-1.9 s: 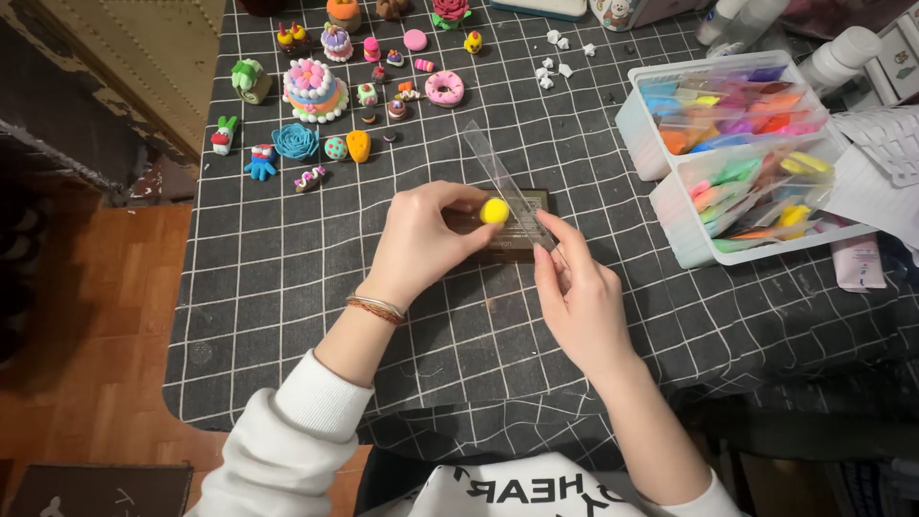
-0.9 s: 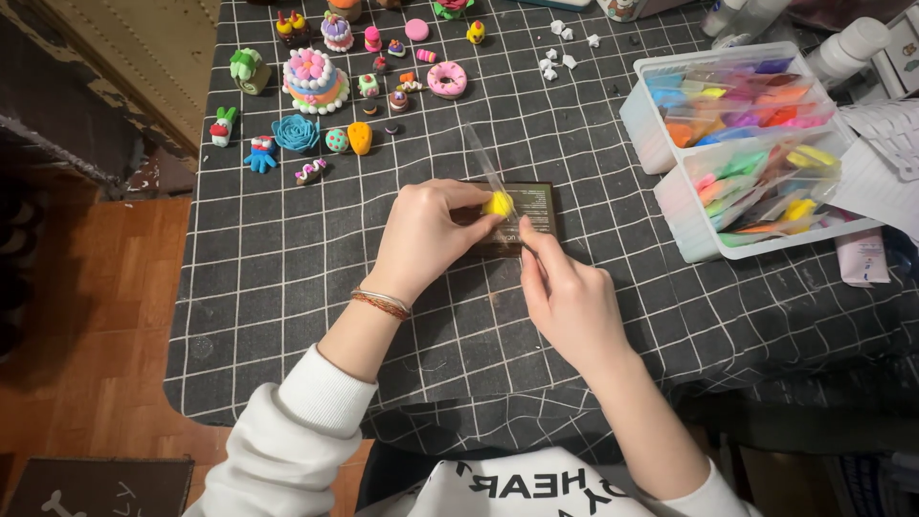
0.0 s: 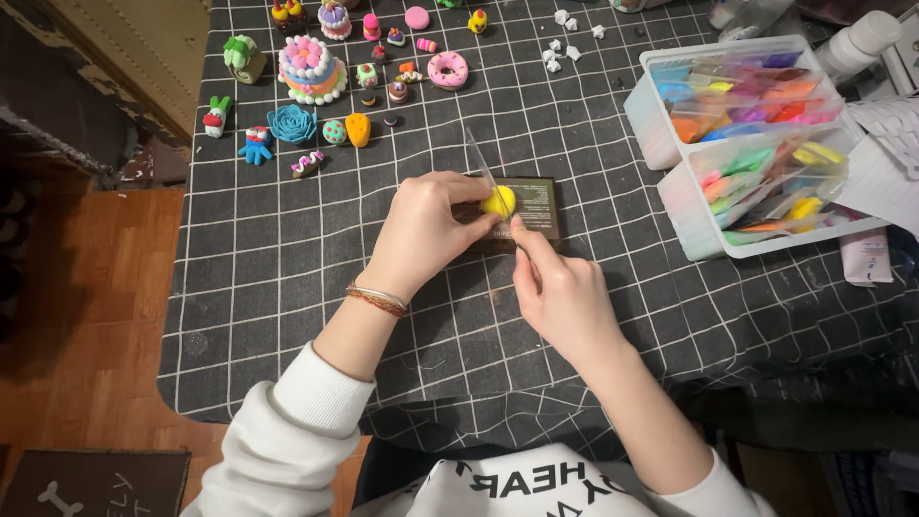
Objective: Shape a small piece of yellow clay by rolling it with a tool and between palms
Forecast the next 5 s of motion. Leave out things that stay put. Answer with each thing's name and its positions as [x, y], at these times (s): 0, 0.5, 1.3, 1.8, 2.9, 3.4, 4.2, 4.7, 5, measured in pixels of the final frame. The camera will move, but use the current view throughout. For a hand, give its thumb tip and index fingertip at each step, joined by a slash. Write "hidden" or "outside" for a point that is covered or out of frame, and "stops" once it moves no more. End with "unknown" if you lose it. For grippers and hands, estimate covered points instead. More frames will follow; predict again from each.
clear plastic ruler: [500, 195] [500, 193] [526, 194] [527, 206] [501, 178] [486, 192] stops
left hand: [495, 217]/[496, 189] [496, 218]/[497, 193] [489, 218]/[493, 191] [492, 220]/[493, 193] [480, 208]/[480, 185] [475, 202]/[480, 186] [470, 207]/[474, 188] stops
right hand: [524, 254]/[510, 240] [525, 256]/[513, 237] [551, 253]/[549, 197] [543, 269]/[533, 202] [522, 263]/[523, 220] [513, 266]/[504, 218] [515, 274]/[496, 221] [519, 285]/[501, 234] [519, 273]/[502, 225]

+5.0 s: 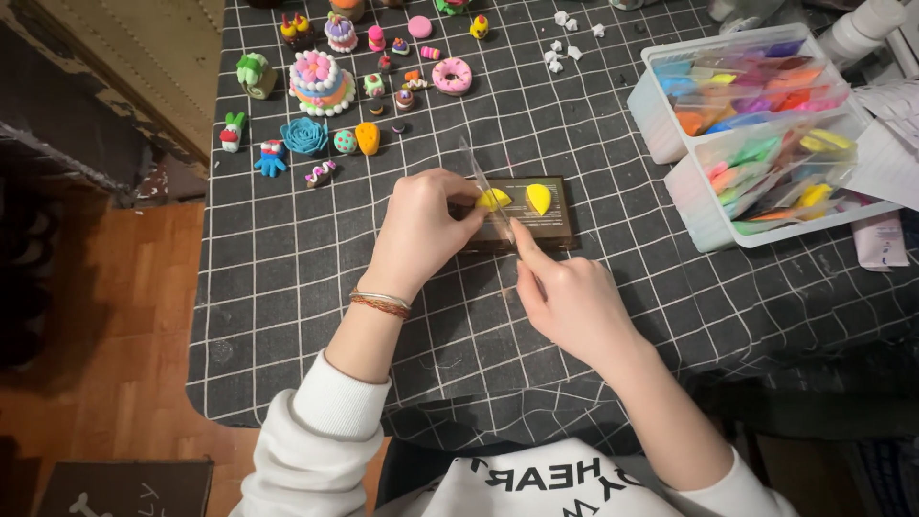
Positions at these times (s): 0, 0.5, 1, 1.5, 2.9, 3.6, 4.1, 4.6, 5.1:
clear plastic ruler: [494, 201] [502, 197] [502, 198] [507, 205] [554, 200] stops
yellow clay piece: [538, 198] [538, 198] [538, 198] [538, 198] [540, 202] [542, 202] [543, 201] [543, 199] [522, 215]
left hand: [482, 213]/[480, 191] [490, 216]/[483, 192] [490, 211]/[481, 181] [504, 219]/[510, 191] [533, 217]/[529, 199] [531, 214]/[530, 199] [532, 215]/[528, 199] [532, 216]/[527, 203] [516, 227]/[515, 210]
right hand: [531, 272]/[512, 226] [532, 264]/[516, 216] [534, 261]/[519, 217] [537, 264]/[518, 218] [583, 268]/[570, 226] [579, 271]/[560, 232] [569, 268]/[553, 236] [567, 273]/[551, 235] [578, 266]/[563, 226]

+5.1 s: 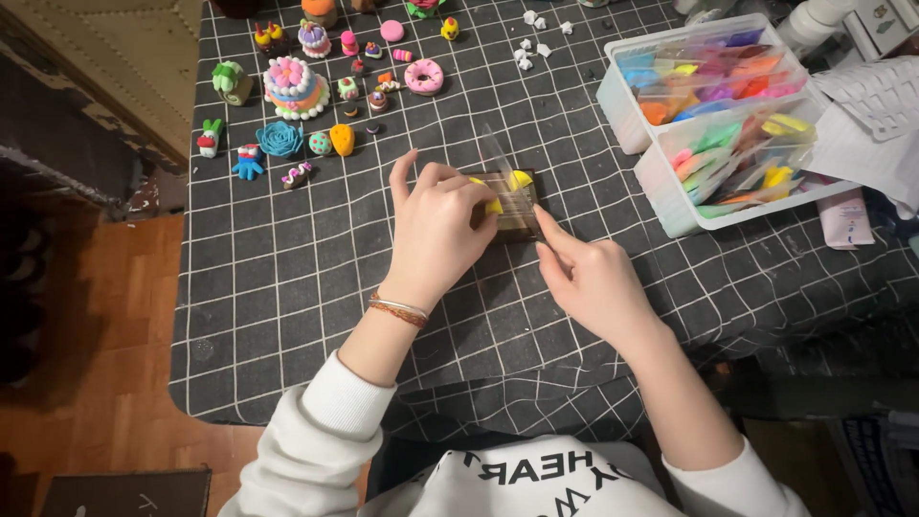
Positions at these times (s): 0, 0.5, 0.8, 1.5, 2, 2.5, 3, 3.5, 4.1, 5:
clear plastic ruler: [517, 191] [541, 173] [505, 191] [481, 197] [474, 210] [472, 212] [461, 206] [467, 203] [497, 177] [509, 173]
yellow clay piece: hidden [457, 198] [455, 198] [454, 195] [455, 207] [457, 208] [455, 200] [453, 203] [443, 197] [435, 191]
left hand: [488, 219]/[487, 202] [451, 212]/[444, 189] [450, 212]/[445, 196] [455, 206]/[450, 190] [452, 218]/[447, 200] [450, 218]/[447, 203] [446, 215]/[448, 203] [445, 214]/[447, 203] [440, 210]/[439, 186] [448, 194]/[439, 184]
right hand: [549, 253]/[533, 216] [570, 255]/[560, 212] [537, 272]/[523, 230] [519, 274]/[503, 236] [515, 280]/[495, 241] [511, 284]/[491, 244] [492, 275]/[474, 242] [496, 273]/[477, 226] [528, 262]/[516, 219] [539, 264]/[529, 221]

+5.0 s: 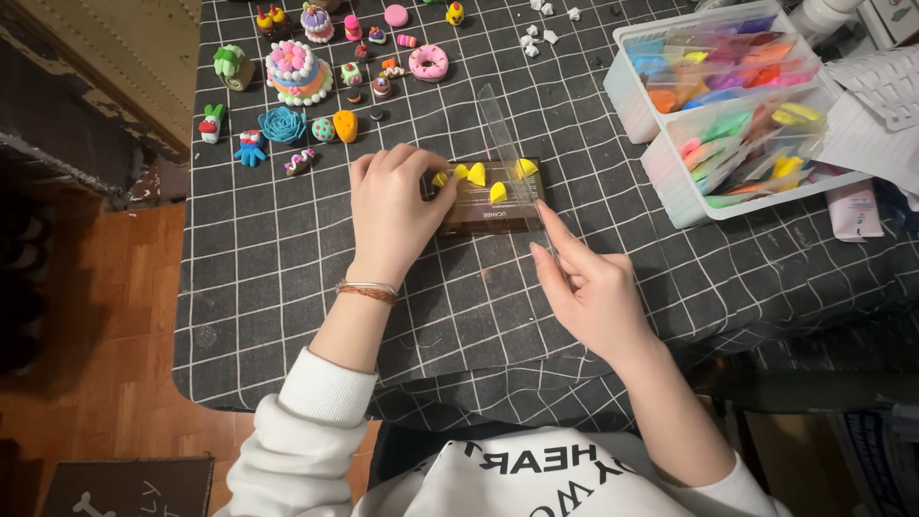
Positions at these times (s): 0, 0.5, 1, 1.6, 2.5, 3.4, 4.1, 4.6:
clear plastic ruler: [515, 161] [517, 168] [522, 173] [530, 177] [483, 204] [466, 192] [446, 203] [447, 207]
yellow clay piece: [477, 174] [477, 174] [482, 170] [483, 169] [463, 213] [455, 215] stops
left hand: [453, 182]/[444, 172] [467, 187]/[468, 168] [475, 182]/[465, 170] [482, 182]/[481, 160] [467, 232]/[445, 205] [448, 226]/[438, 219] stops
right hand: [544, 253]/[535, 210] [548, 259]/[537, 216] [553, 262]/[543, 219] [561, 266]/[553, 225] [531, 282]/[511, 244] [539, 240]/[510, 216] [509, 228]/[493, 219] [513, 231]/[496, 224]

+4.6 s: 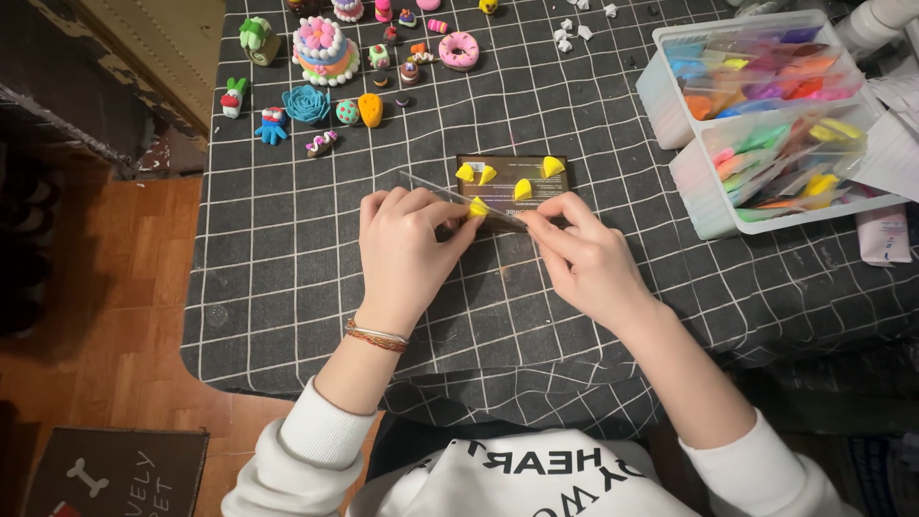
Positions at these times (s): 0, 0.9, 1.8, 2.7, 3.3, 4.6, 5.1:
clear plastic ruler: [472, 201] [471, 198] [502, 203] [520, 234] hidden [552, 206] [548, 210]
yellow clay piece: hidden [477, 195] [504, 191] [525, 160] [512, 158] stops
left hand: [474, 223]/[464, 214] [472, 219]/[465, 209] [480, 198]/[467, 178] [527, 159]/[523, 151] [488, 117]/[479, 123] [516, 200]/[512, 192] [515, 201]/[513, 191]
right hand: [538, 231]/[521, 223] [532, 225]/[516, 217] [564, 233]/[541, 221] [561, 249]/[538, 240] [667, 288]/[650, 274] [599, 259]/[576, 230] [596, 264]/[573, 232]

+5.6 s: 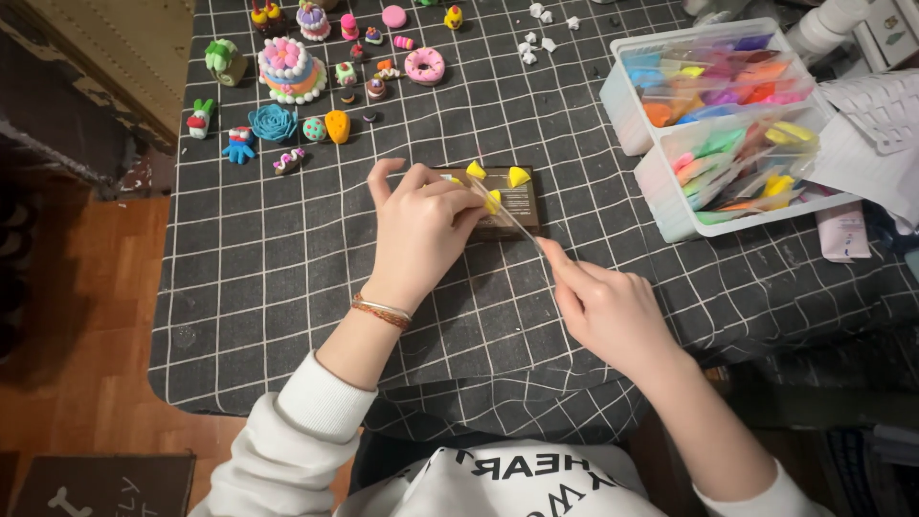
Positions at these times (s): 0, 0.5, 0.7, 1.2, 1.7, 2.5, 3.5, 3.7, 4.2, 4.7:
clear plastic ruler: [515, 221] [524, 209] [537, 209] [534, 207] [527, 227] [562, 220] [579, 216] [567, 215] [538, 216] [530, 220]
yellow clay piece: [492, 201] [463, 201] [461, 203] [471, 204] stops
yellow clay piece: [518, 177] [518, 177] [518, 177] [518, 177] [518, 177] [518, 177] [518, 177] [502, 187] [503, 194] [504, 195]
left hand: [478, 212]/[477, 205] [455, 213]/[455, 198] [455, 215]/[454, 199] [453, 208]/[454, 191] [482, 204]/[483, 197] [476, 213]/[478, 200] [511, 187]/[512, 170] [500, 201]/[498, 185] [498, 210]/[492, 184] [494, 202]/[490, 189]
right hand: [565, 277]/[542, 244] [564, 268]/[542, 234] [582, 271]/[565, 237] [576, 271]/[562, 237] [560, 286]/[546, 254] [598, 285]/[585, 251] [613, 285]/[605, 250] [597, 283]/[589, 248] [572, 280]/[560, 249] [565, 280]/[549, 248]

